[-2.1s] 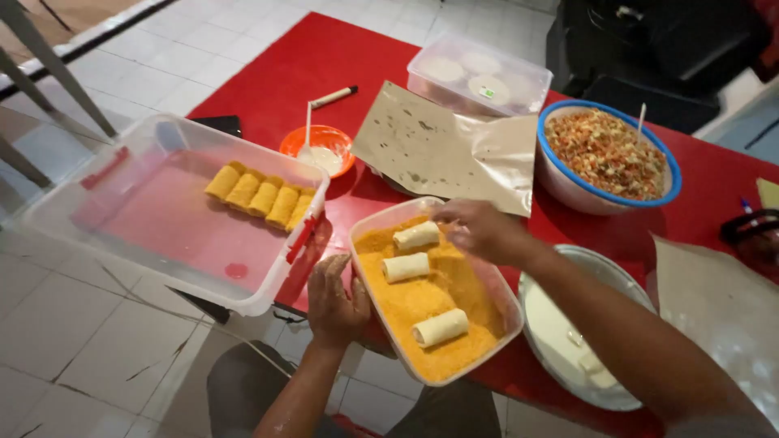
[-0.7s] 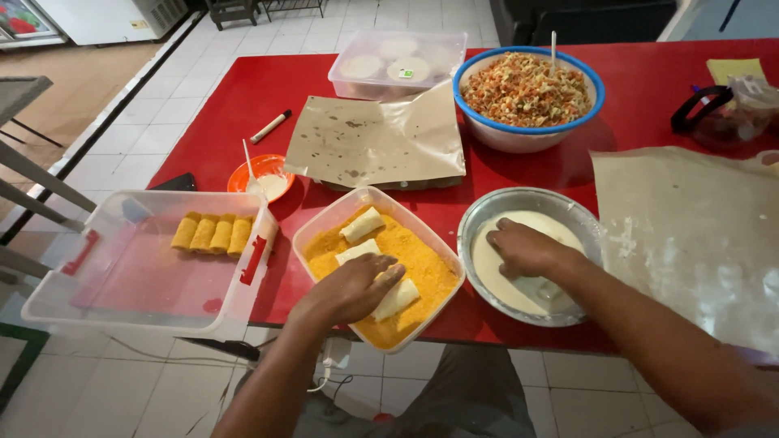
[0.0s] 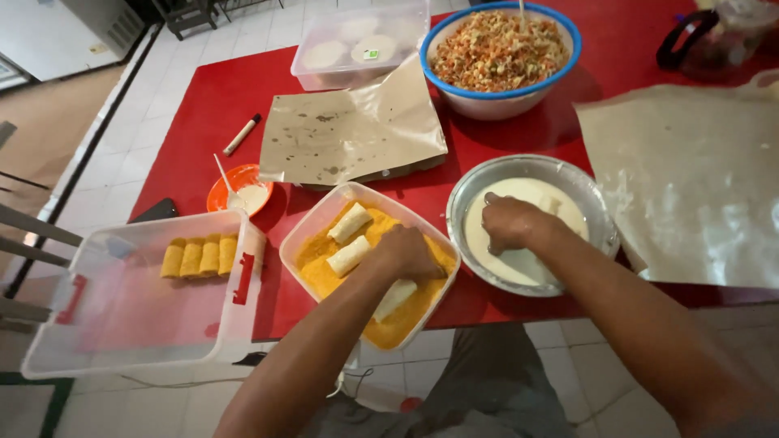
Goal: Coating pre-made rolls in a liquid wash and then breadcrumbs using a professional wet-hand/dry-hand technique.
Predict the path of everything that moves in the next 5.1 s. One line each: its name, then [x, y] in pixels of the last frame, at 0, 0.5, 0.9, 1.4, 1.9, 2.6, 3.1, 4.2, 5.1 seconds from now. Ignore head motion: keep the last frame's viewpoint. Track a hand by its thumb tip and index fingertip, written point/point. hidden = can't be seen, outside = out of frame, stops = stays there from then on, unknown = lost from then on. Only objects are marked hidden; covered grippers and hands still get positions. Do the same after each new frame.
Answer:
pale filled roll: [394, 298] [394, 298] [394, 298] [394, 298] [394, 298] [394, 298] [385, 307] [403, 265] [403, 265]
left hand: [453, 285]/[416, 245] [398, 273]/[405, 258] [442, 271]/[406, 261] [417, 265]/[418, 249] [393, 284]/[410, 273] [426, 269]/[420, 250] [422, 307]/[388, 266] [403, 342]/[428, 318] [393, 305]/[402, 280]
right hand: [494, 254]/[493, 236] [504, 252]/[499, 234] stops

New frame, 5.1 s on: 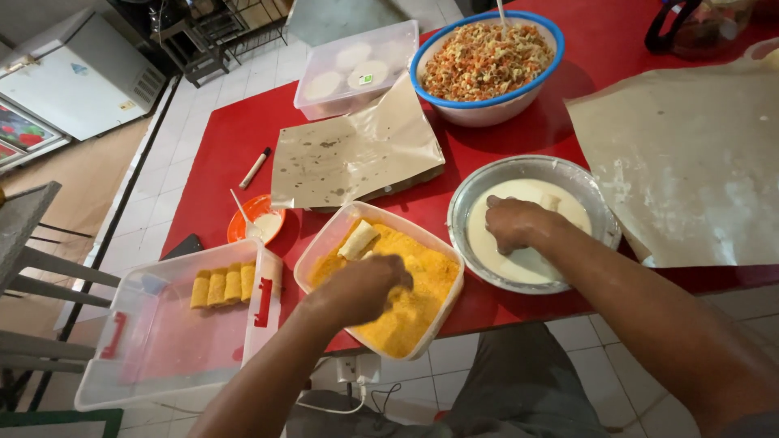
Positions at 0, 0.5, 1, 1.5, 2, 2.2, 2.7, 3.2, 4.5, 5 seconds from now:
pale filled roll: [408, 268] [408, 268] [408, 268] [406, 276] [390, 260] [378, 271] [373, 269] [368, 266] [379, 265] [399, 291]
left hand: [392, 312]/[400, 287] [414, 342]/[390, 322] [386, 270]/[377, 267] [429, 312]/[404, 270] [405, 275]/[416, 248] [379, 278]/[394, 253] [417, 329]/[445, 299] [359, 296]/[397, 247] [365, 276]/[390, 258] [393, 267]/[387, 234]

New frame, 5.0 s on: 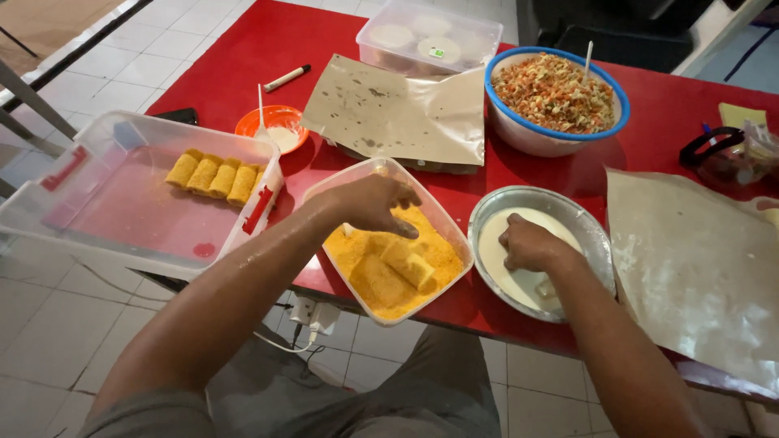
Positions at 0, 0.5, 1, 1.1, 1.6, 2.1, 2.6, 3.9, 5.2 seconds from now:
pale filled roll: [408, 263] [415, 271] [411, 262] [410, 262] [413, 263] [413, 263] [415, 270] [426, 236] [428, 259]
left hand: [418, 237]/[417, 206] [393, 289]/[419, 267] [397, 259]/[429, 224] [394, 258]/[416, 233] [401, 316]/[385, 282] [409, 266]/[403, 238] [386, 290]/[422, 266] [418, 269]/[437, 235] [409, 307]/[427, 245]

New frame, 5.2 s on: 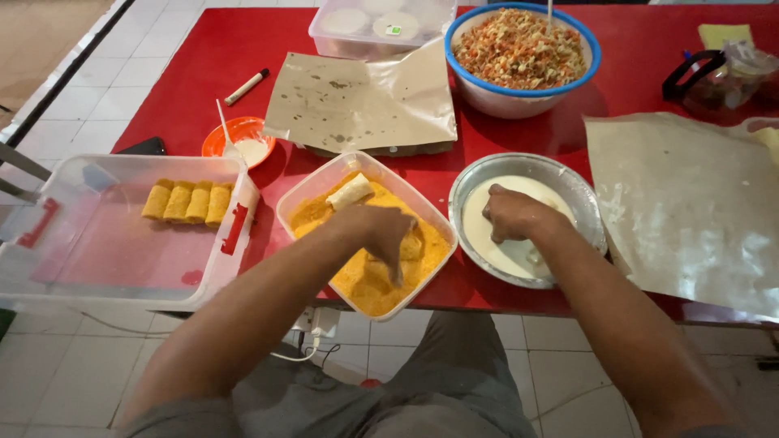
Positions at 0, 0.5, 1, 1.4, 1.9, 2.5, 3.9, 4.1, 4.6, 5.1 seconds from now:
pale filled roll: [409, 245] [399, 231] [399, 253] [391, 230] [401, 250] [385, 239] [134, 199] [141, 201] stops
pale filled roll: [339, 220] [339, 220] [339, 220] [339, 220] [339, 220] [339, 220] [339, 220] [339, 220] [331, 224] [366, 250]
left hand: [396, 296]/[408, 230] [388, 259]/[401, 214] [384, 283]/[393, 251] [378, 267]/[403, 220] [386, 258]/[412, 236] [370, 259]/[375, 237] [130, 191]/[123, 201] [117, 188]/[103, 184] [344, 213]/[332, 202] [375, 265]/[383, 255]

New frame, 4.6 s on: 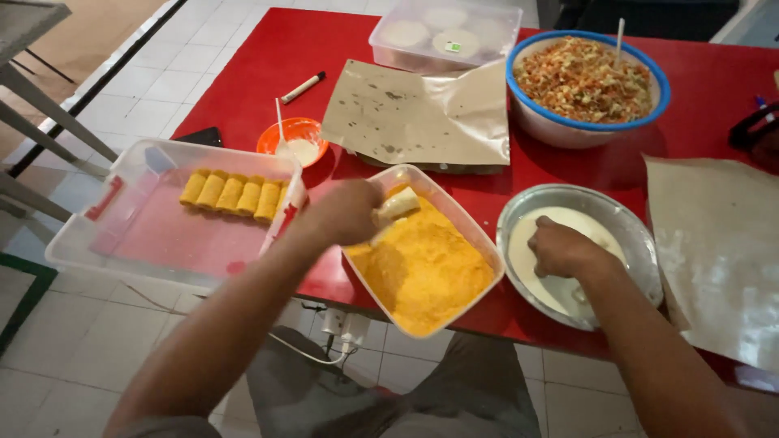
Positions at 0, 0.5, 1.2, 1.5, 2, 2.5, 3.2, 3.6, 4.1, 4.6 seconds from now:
pale filled roll: [375, 234] [404, 263] hidden hidden hidden hidden [444, 250] stops
left hand: [394, 227]/[382, 213] [413, 280]/[423, 271] [423, 271]/[445, 258] [412, 200]/[419, 195] [415, 231]/[369, 179] [436, 240]/[381, 171] [442, 305]/[398, 268] [418, 287]/[408, 267] [431, 325]/[398, 273] [423, 245]/[413, 232]

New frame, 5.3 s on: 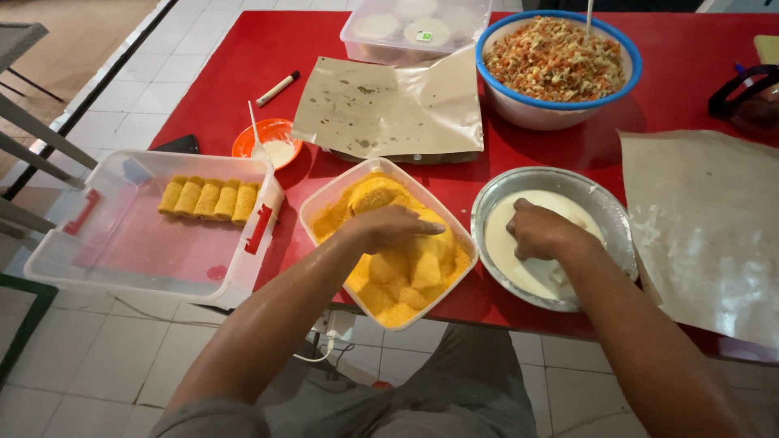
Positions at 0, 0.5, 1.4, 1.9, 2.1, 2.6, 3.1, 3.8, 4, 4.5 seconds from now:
pale filled roll: [425, 263] [434, 266] [417, 258] [405, 250] [383, 222] [410, 252] [394, 242] [132, 184] [152, 191] [146, 189]
left hand: [442, 231]/[417, 226] [439, 223]/[433, 242] [455, 266]/[416, 248] [424, 210]/[416, 237] [419, 190]/[398, 202] [442, 258]/[402, 232] [402, 230]/[398, 218] [141, 184]/[130, 189] [143, 178]/[122, 163] [134, 178]/[135, 176]

